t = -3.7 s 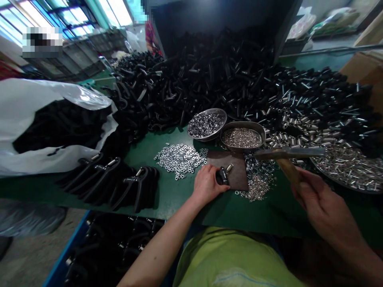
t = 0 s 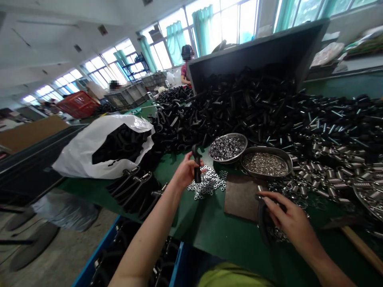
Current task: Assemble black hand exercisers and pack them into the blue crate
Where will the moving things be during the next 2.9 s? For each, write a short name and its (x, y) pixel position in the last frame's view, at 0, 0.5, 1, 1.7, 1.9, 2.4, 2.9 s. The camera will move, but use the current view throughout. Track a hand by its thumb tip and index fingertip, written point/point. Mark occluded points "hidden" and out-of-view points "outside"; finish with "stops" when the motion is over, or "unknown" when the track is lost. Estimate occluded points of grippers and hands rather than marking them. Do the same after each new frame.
black exerciser handle with spring: (262, 217) (261, 226) (262, 232) (253, 227) (251, 229) (251, 216) (242, 210)
black hooked exerciser handle: (197, 163) (238, 208) (238, 215) (236, 219) (234, 221) (237, 204) (230, 195)
left hand: (199, 164)/(197, 153) (266, 226)/(251, 204) (267, 236)/(250, 211) (255, 238)/(241, 194) (255, 241)/(238, 200) (250, 217)/(241, 190) (240, 199)/(233, 183)
right hand: (266, 199)/(259, 194) (265, 209)/(256, 208) (257, 213)/(253, 218) (243, 211)/(242, 216) (243, 215)/(246, 221) (251, 203)/(253, 204) outside

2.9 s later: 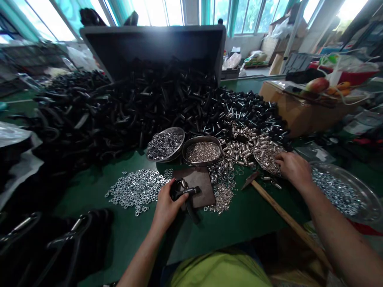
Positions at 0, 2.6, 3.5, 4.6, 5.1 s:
wooden-handled hammer: (278, 210) (278, 210) (278, 210) hidden (199, 199)
left hand: (185, 193)/(177, 179) (180, 197)/(180, 191) (174, 206)/(179, 191) (175, 210)/(183, 191) (176, 210)/(184, 192)
right hand: (279, 160)/(277, 160) (262, 150)/(266, 151) (181, 181)/(179, 180) unknown

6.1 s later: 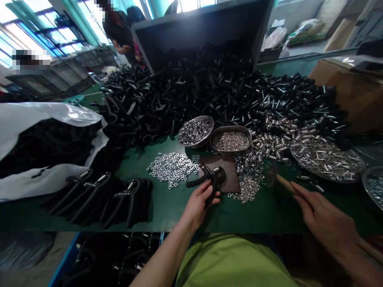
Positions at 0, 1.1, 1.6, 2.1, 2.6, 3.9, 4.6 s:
wooden-handled hammer: (296, 193) (306, 198) (306, 198) (306, 198) (306, 198) (279, 185) (247, 179)
black exerciser handle with spring: (200, 179) (203, 182) (203, 182) (203, 182) (203, 182) (208, 174) (208, 173)
left hand: (214, 187)/(214, 180) (240, 202)/(241, 204) (237, 204)/(240, 205) (236, 204)/(239, 204) (227, 193)/(228, 197) (214, 173)/(213, 172) (216, 175)/(214, 176)
right hand: (298, 198)/(294, 182) (257, 194)/(256, 193) (257, 185)/(257, 185) (219, 164)/(218, 165) (219, 164)/(218, 165) (283, 190)/(283, 186) (249, 181)/(247, 180)

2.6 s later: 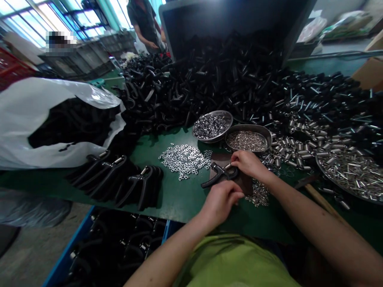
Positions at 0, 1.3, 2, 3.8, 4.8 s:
wooden-handled hammer: (330, 209) (305, 195) (268, 183) (267, 176) hidden
black exerciser handle with spring: (214, 179) (219, 171) (220, 170) (217, 172) (166, 168)
black hooked exerciser handle: (230, 177) (228, 182) (228, 182) (229, 181) (181, 177)
left hand: (242, 194)/(242, 198) (227, 171)/(227, 170) (230, 173)/(227, 174) (217, 182)/(217, 179) (169, 179)/(168, 174)
right hand: (233, 163)/(232, 164) (306, 201)/(304, 196) (267, 185)/(263, 184) (265, 186)/(255, 164) unknown

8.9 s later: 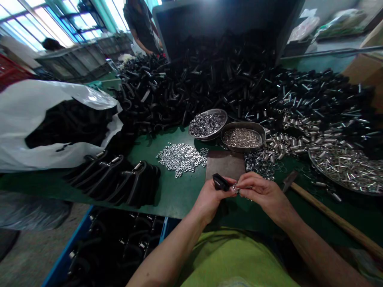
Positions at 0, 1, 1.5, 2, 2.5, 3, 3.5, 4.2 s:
black exerciser handle: (220, 184) (234, 202) (228, 219) (216, 194) (230, 193) (226, 192) (223, 190) (217, 189)
silver coil spring: (235, 189) (241, 184) (246, 203) (222, 172) (227, 172) (231, 172) (217, 168) (213, 168)
adjusting screw with black knob: hidden hidden hidden hidden hidden hidden (243, 176) (229, 182)
left hand: (240, 191)/(235, 183) (250, 197)/(243, 194) (244, 213)/(242, 214) (217, 173)/(227, 185) (237, 182)/(236, 189) (228, 173)/(235, 187) (219, 172)/(223, 178) (216, 174)/(218, 179)
right hand: (240, 191)/(237, 190) (245, 184)/(234, 183) (245, 168)/(240, 167) (233, 167)/(231, 170) (235, 181)/(228, 181) (342, 128)/(347, 123) (255, 178)/(248, 173) (230, 177)/(224, 173)

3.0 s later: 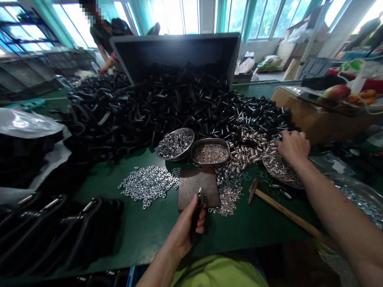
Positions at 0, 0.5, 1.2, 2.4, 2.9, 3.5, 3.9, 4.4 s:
black exerciser handle: (196, 215) (193, 214) (186, 215) (194, 196) stops
silver coil spring: (200, 192) (186, 190) (180, 193) (198, 185) (201, 183) (200, 184) (199, 184) hidden
adjusting screw with black knob: hidden (208, 196) (197, 205) (198, 198) stops
left hand: (196, 195)/(206, 207) (189, 194)/(192, 200) (183, 199)/(187, 203) (201, 203)/(192, 189) (202, 200)/(195, 188) (203, 204)/(195, 188) stops
right hand: (277, 140)/(279, 136) (218, 196)/(211, 192) (197, 199)/(193, 194) (220, 166)/(219, 167) (282, 168)/(282, 168) (288, 160)/(285, 157) (223, 175)/(222, 175) (197, 183)/(193, 184)

